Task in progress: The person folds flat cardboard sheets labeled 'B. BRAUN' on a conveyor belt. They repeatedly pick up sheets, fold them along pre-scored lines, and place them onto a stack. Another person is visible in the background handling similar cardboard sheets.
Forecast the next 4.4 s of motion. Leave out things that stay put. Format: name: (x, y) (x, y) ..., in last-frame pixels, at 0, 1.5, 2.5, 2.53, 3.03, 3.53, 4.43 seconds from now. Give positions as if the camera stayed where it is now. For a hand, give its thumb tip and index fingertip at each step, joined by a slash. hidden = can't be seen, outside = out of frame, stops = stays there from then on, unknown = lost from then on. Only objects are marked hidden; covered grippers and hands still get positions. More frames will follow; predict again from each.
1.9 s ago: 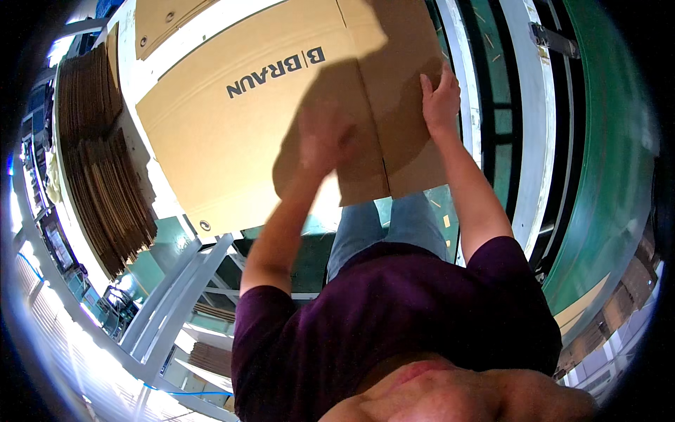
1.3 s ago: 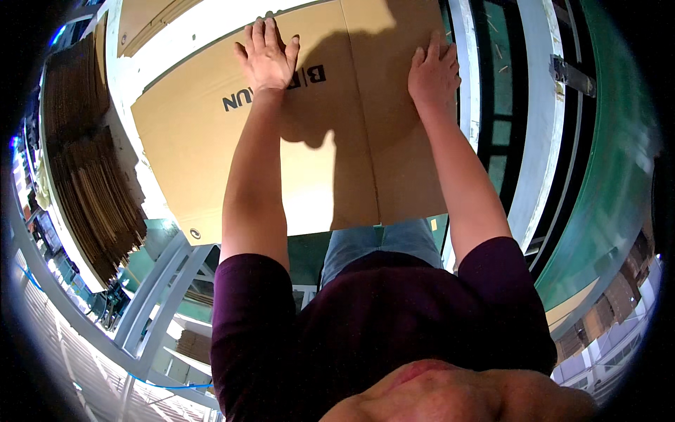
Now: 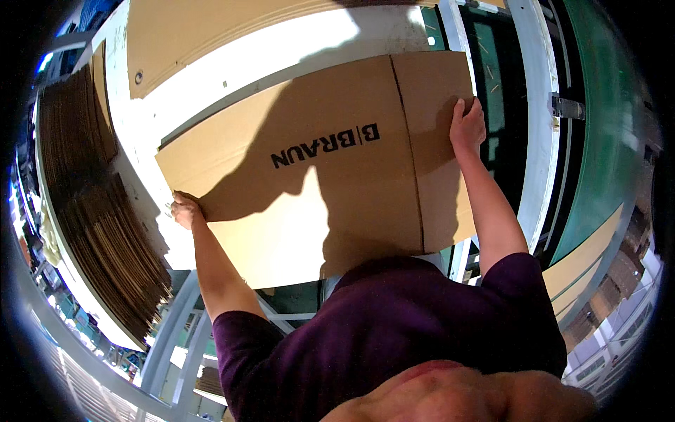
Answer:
B. BRAUN cardboard sheet: (322, 171) (325, 169) (343, 175) stops
B. BRAUN cardboard sheet: hidden (576, 303) (576, 303) (576, 303) (576, 303) (624, 176) hidden
left hand: (174, 192)/(176, 203) (320, 139)/(300, 114) (317, 133)/(297, 114) (327, 144)/(311, 125) (400, 230)/(397, 211) (393, 237)/(387, 217) (403, 232)/(403, 207)
right hand: (459, 101)/(478, 98) (396, 129)/(408, 101) (424, 241)/(422, 219) (423, 240)/(421, 218) (467, 208)/(472, 194) (567, 159)/(575, 151) unknown

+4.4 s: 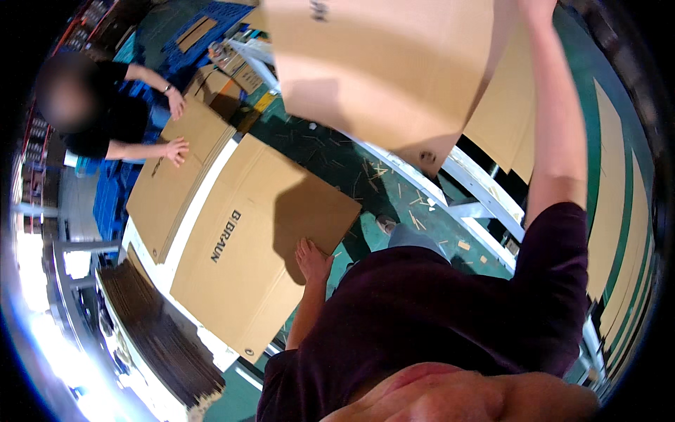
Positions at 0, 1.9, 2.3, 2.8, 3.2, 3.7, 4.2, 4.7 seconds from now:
B. BRAUN cardboard sheet: hidden (256, 242) (259, 236) (262, 233) stops
left hand: (333, 255)/(312, 238) (339, 264)/(331, 257) (297, 269)/(292, 267) (314, 268)/(303, 265) stops

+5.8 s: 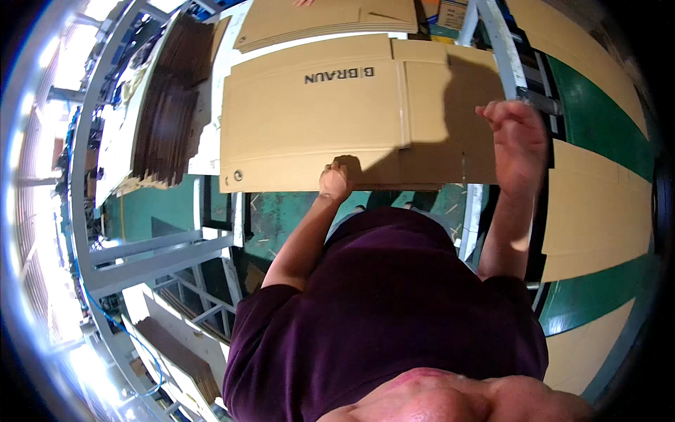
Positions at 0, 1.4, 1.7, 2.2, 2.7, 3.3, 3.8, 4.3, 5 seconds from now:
B. BRAUN cardboard sheet: (348, 118) (338, 120) (343, 134) (347, 148) (347, 151) (346, 151) (342, 147) (337, 133) (335, 133)
left hand: (351, 183)/(347, 170) (388, 192)/(393, 168) (245, 134)/(234, 137) (211, 128)/(216, 137) (203, 143)/(191, 154) (211, 134)/(208, 146) (244, 118)/(230, 118) (379, 194)/(380, 164) (375, 195)/(377, 188)
right hand: (513, 146)/(516, 116) (418, 157)/(426, 139) (429, 105)/(450, 97) (435, 106)/(446, 109) (423, 105)/(440, 103) (424, 105)/(443, 100) (415, 107)/(437, 97) (410, 106)/(432, 90) (398, 186)/(385, 173)

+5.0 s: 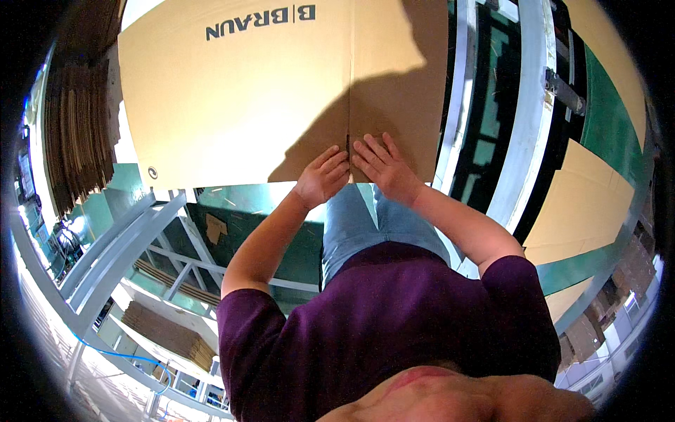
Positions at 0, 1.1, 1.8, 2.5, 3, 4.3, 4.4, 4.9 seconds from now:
B. BRAUN cardboard sheet: (285, 90) (263, 63) (263, 63) (263, 63) (263, 63) hidden hidden hidden
B. BRAUN cardboard sheet: (578, 206) (578, 206) (600, 225) (526, 169) (505, 116) (302, 85) (306, 81) (282, 80)
left hand: (341, 181)/(345, 173) (319, 171)/(322, 153) (299, 143)/(307, 128) (308, 155)/(310, 132) (320, 160)/(327, 146) (331, 186)/(338, 172) (332, 186)/(339, 170) (339, 182)/(341, 165)
right hand: (373, 173)/(357, 156) (430, 121)/(453, 115) (548, 266)/(561, 260) (520, 234)/(517, 237) (502, 205)/(507, 197) (416, 182)/(421, 177) (484, 154)/(500, 147) (407, 138)/(413, 122)

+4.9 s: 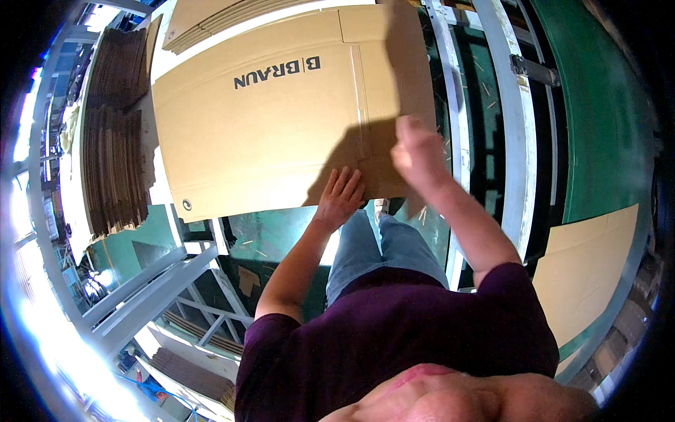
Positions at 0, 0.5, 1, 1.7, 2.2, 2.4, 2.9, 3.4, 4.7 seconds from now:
B. BRAUN cardboard sheet: (301, 116) (287, 117) (300, 125) (305, 132) (306, 137) (306, 136) (304, 136) (295, 114) (280, 114)
B. BRAUN cardboard sheet: (582, 272) (582, 272) (582, 272) (582, 272) (582, 272) (582, 272) (582, 272) (582, 272) (606, 75)
left hand: (361, 201)/(360, 185) (358, 202)/(353, 174) (179, 147)/(173, 152) (152, 147)/(156, 170) (152, 153)/(156, 175) (154, 153)/(156, 170) (165, 151)/(165, 160) (354, 205)/(354, 170) (334, 198)/(332, 180)
right hand: (408, 141)/(408, 125) (383, 120)/(396, 99) (410, 80)/(433, 72) (398, 82)/(420, 77) (396, 80)/(419, 75) (397, 80)/(419, 74) (394, 79)/(418, 73) (390, 71)/(413, 63) (552, 130)/(557, 120)

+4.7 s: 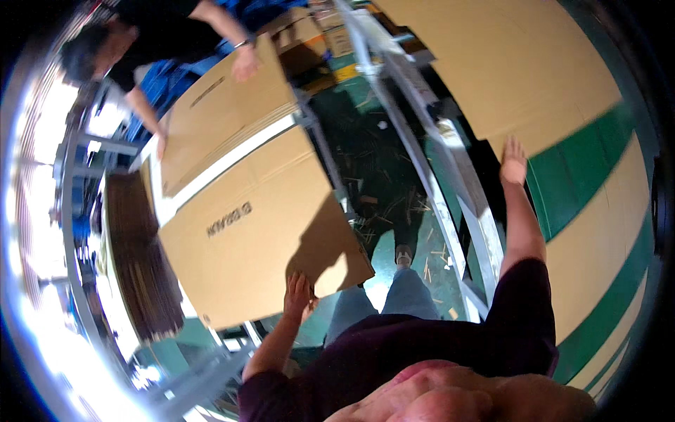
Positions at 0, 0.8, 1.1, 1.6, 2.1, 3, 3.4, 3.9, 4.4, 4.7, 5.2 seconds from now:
B. BRAUN cardboard sheet: (517, 69) (512, 99) (498, 108) (311, 215) (258, 252) (282, 239) (250, 253) (251, 248) (263, 241) (252, 233) (244, 216)
left hand: (314, 296)/(309, 283) (324, 288)/(312, 270) (319, 287)/(311, 271) (326, 284)/(322, 270) (325, 300)/(321, 289) (325, 296)/(319, 281) (329, 294)/(322, 279) (316, 290)/(306, 270) (190, 260)/(182, 268) (175, 272)/(179, 278) (173, 274)/(181, 292)
right hand: (507, 152)/(508, 138) (570, 164)/(572, 163) (512, 160)/(506, 158) (363, 275)/(363, 260) (297, 301)/(296, 293) (431, 207)/(436, 190) (323, 257)/(318, 249) (323, 244)/(324, 230) (331, 192)/(353, 168) (328, 199)/(345, 178) (318, 196)/(341, 180)

